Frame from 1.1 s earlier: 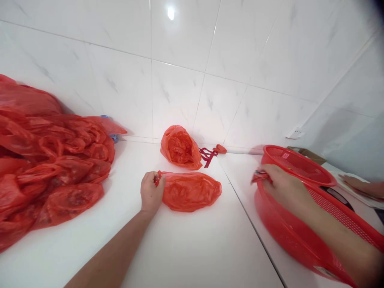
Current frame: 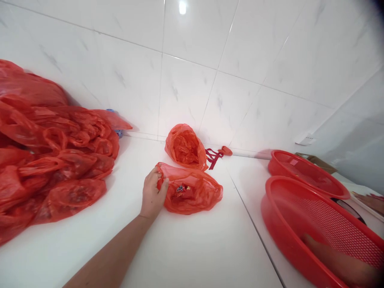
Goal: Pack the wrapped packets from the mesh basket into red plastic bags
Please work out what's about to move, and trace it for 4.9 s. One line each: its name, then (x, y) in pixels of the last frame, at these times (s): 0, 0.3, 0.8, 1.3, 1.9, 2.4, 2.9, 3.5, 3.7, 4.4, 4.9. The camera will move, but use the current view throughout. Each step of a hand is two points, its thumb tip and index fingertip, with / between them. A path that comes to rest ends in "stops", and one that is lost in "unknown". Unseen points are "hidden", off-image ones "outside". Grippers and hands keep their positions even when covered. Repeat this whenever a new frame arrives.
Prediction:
red plastic bag: (191, 190) (190, 191) (190, 191) (190, 190) (190, 190) (190, 189) (190, 190) (191, 191) (194, 180) (192, 167) (199, 184)
handful of red and white packets: hidden hidden hidden (275, 182) (190, 184) (190, 184) (190, 184) (190, 184) (190, 184) hidden hidden
left hand: (167, 180)/(165, 180) (167, 180)/(164, 179) (166, 180)/(164, 179) (168, 181)/(166, 179) (171, 182)/(169, 177) (176, 185)/(172, 177) (176, 184)/(172, 177) (173, 182)/(170, 174) (172, 165)/(174, 161) (196, 117)/(196, 122) (177, 149)/(176, 143)

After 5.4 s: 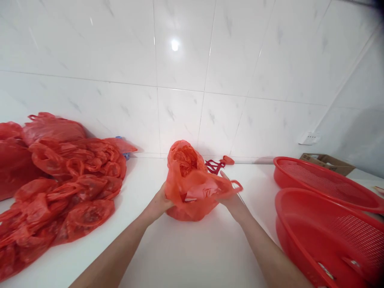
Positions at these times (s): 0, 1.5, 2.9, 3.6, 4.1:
red plastic bag: (195, 195) (189, 209) (195, 219) (196, 214) (204, 221)
left hand: (182, 200)/(182, 186) (179, 187)/(182, 190) (183, 198)/(185, 200) (187, 194)/(189, 196) (216, 242)/(209, 237)
right hand: (215, 195)/(216, 176) (193, 190)/(189, 188) (194, 200)/(190, 190) (203, 184)/(197, 184) (202, 188)/(200, 187)

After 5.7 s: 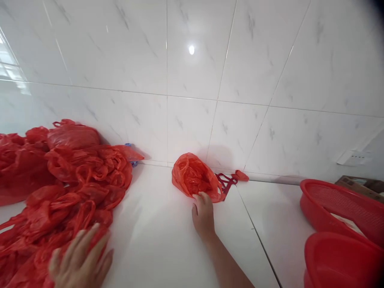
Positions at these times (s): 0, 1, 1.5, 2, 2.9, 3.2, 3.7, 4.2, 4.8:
red plastic bag: (75, 240) (36, 281) stops
red plastic bag: hidden hidden (209, 187) (204, 197) (191, 219) (183, 210) (188, 217) (191, 204) (193, 220)
left hand: (113, 253)/(121, 231) (190, 194)/(192, 182) (195, 189)/(195, 181) (193, 190)/(192, 181) (176, 212)/(174, 217) (173, 209)/(172, 210) (179, 217)/(179, 211) (163, 210)/(163, 206) (168, 210)/(169, 208)
right hand: (198, 204)/(194, 195) (206, 179)/(203, 182) (210, 180)/(207, 180) unknown

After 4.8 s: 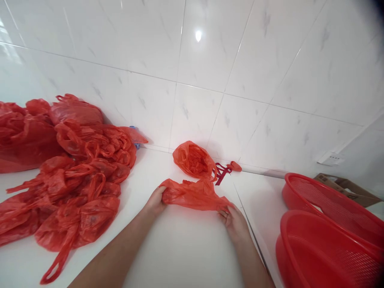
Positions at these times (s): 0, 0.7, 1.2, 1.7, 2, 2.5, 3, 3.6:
red plastic bag: (194, 196) (209, 206) (203, 204) (201, 213) (199, 221) (197, 211) (198, 213) (199, 208)
left hand: (172, 187)/(173, 185) (184, 192)/(190, 195) (177, 180)/(184, 183) (205, 228)/(209, 226) (180, 227)/(192, 210) (203, 246)/(207, 243) (203, 242)/(204, 250) (198, 237)/(206, 243)
right hand: (226, 205)/(225, 203) (251, 204)/(251, 201) (216, 209)/(218, 203) (212, 228)/(208, 211) (219, 212)/(213, 209) (208, 215)/(214, 201) (220, 210)/(219, 198) (276, 251)/(277, 237)

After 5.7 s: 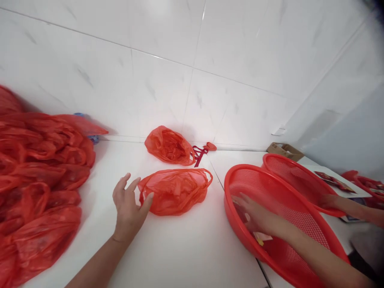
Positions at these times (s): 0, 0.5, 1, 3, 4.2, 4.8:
handful of red wrapped packets: hidden hidden (223, 176) (173, 190) stops
handful of cream and dark red packets: hidden hidden (250, 229) hidden (179, 188) (179, 188)

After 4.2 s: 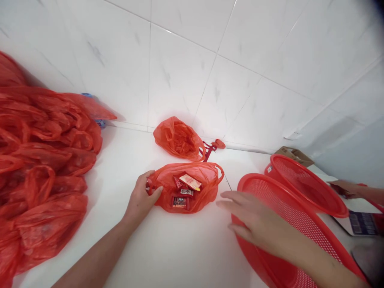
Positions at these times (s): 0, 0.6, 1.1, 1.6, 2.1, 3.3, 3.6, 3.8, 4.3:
red plastic bag: (185, 188) (185, 188) (189, 185) (196, 207) (190, 197) (181, 193) (179, 198) (180, 203) (180, 198)
left hand: (161, 186)/(154, 172) (160, 185)/(149, 171) (154, 174)/(148, 165) (145, 185)/(130, 151) (182, 189)/(178, 182) (172, 175)/(172, 178) unknown
right hand: (235, 223)/(216, 206) (248, 238)/(232, 220) (222, 172)/(227, 158) (251, 196)/(251, 193) (209, 193)/(209, 172) (204, 168)/(194, 186) (180, 179)/(175, 168) (176, 182)/(176, 180) (181, 177)/(181, 178)

